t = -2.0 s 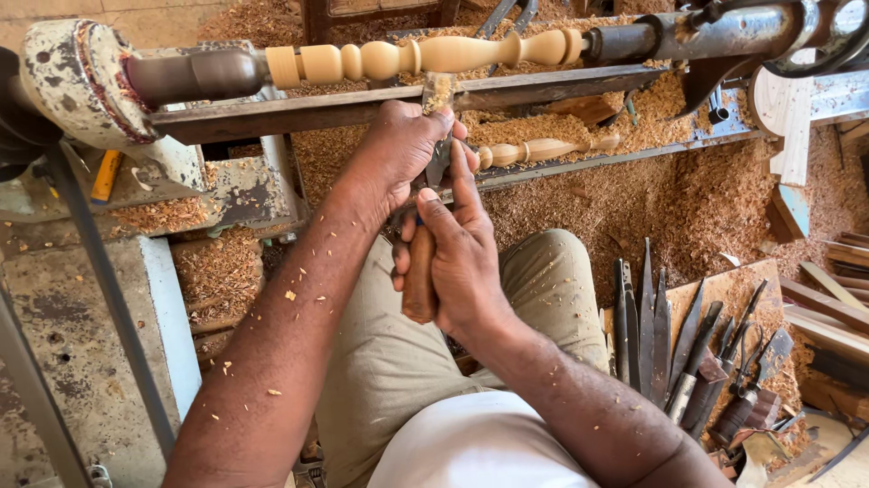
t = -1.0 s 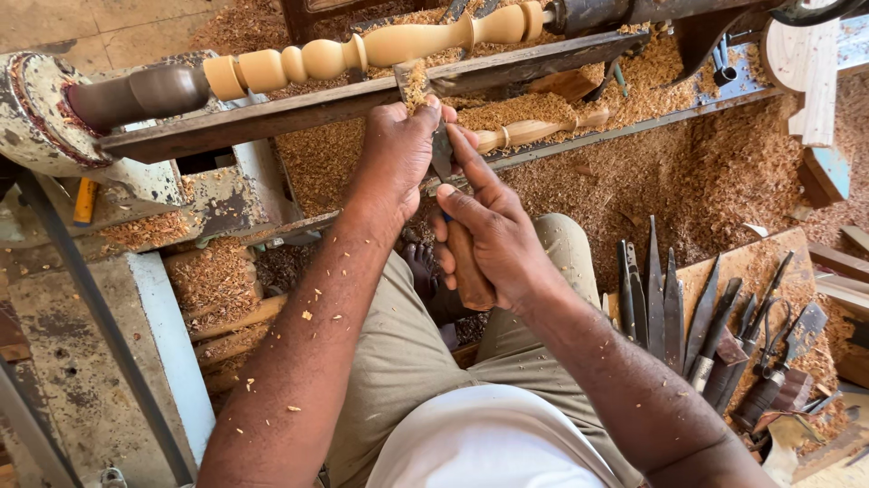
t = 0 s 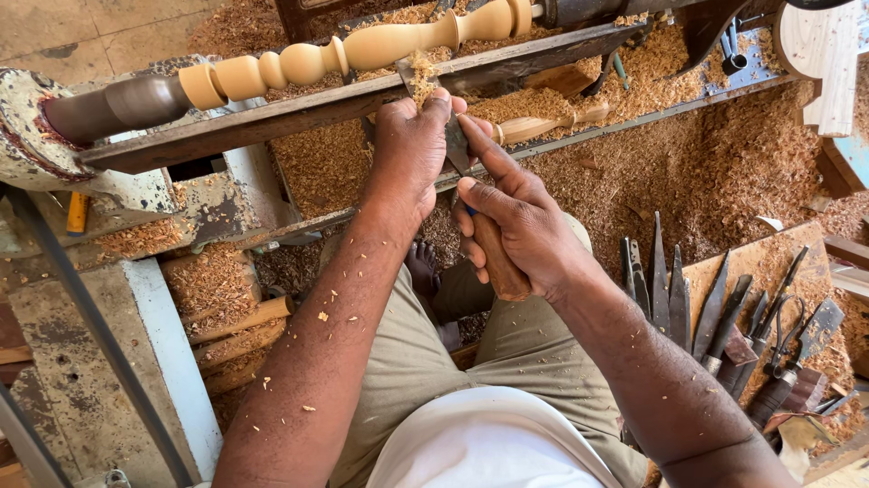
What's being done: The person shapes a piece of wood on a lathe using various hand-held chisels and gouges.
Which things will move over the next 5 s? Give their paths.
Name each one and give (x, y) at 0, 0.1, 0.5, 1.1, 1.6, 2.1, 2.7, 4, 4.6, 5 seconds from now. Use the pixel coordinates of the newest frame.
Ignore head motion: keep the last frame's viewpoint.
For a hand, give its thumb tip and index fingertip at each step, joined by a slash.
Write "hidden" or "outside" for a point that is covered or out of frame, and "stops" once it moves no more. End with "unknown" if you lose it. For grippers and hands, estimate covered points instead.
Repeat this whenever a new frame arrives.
wide flat chisel with wooden handle: (466, 183) (466, 183) (471, 180) (460, 184) (441, 192) (517, 169) (543, 156) (499, 165) stops
left hand: (440, 88)/(461, 105) (442, 88)/(463, 104) (446, 85)/(467, 103) (435, 89)/(454, 105) (421, 94)/(441, 110) (507, 78)/(521, 83) (524, 67)/(534, 72) (509, 70)/(520, 77) stops
right hand: (465, 185)/(466, 113) (466, 185)/(467, 113) (470, 185)/(471, 113) (459, 189)/(460, 118) (437, 197)/(441, 128) (518, 180)/(531, 117) (557, 158)/(551, 96) (499, 164)/(524, 108) (492, 167)/(521, 111) (491, 165)/(521, 110)

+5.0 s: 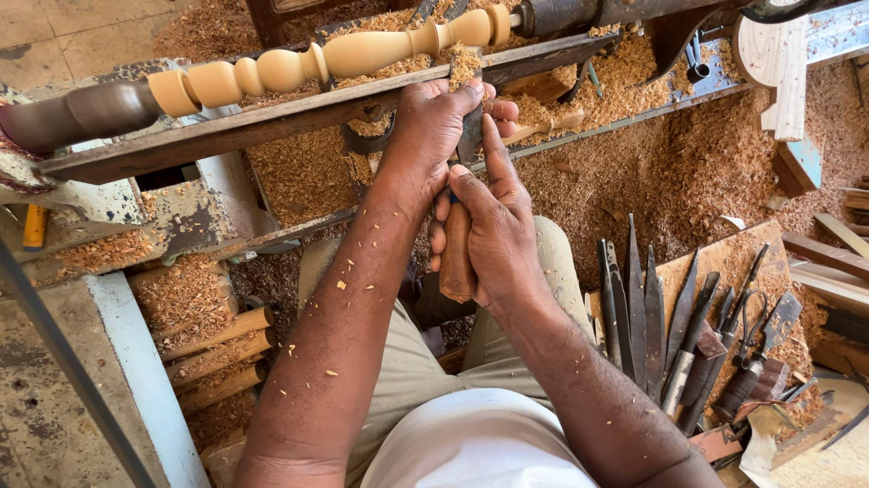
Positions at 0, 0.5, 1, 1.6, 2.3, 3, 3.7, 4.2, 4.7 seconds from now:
wide flat chisel with wooden handle: (463, 174) (471, 174) (490, 175) (639, 279) (673, 354) hidden hidden hidden hidden
slender dark pointed metal chisel: hidden hidden hidden hidden hidden hidden (664, 314) (436, 193) (380, 145)
left hand: (476, 83)/(487, 90) (481, 82)/(491, 91) (483, 84)/(494, 92) (378, 69)/(367, 40) (427, 182)/(424, 178) (518, 254)/(512, 256) (627, 310)/(623, 270) (381, 124)/(419, 116) (277, 77)/(331, 88)
right hand: (458, 174)/(487, 118) (469, 175)/(492, 118) (493, 180)/(506, 119) (632, 294)/(649, 242) (658, 352)/(668, 343) (656, 309)/(658, 307) (672, 262)/(678, 263) (478, 244)/(461, 164) (418, 163)/(380, 136)

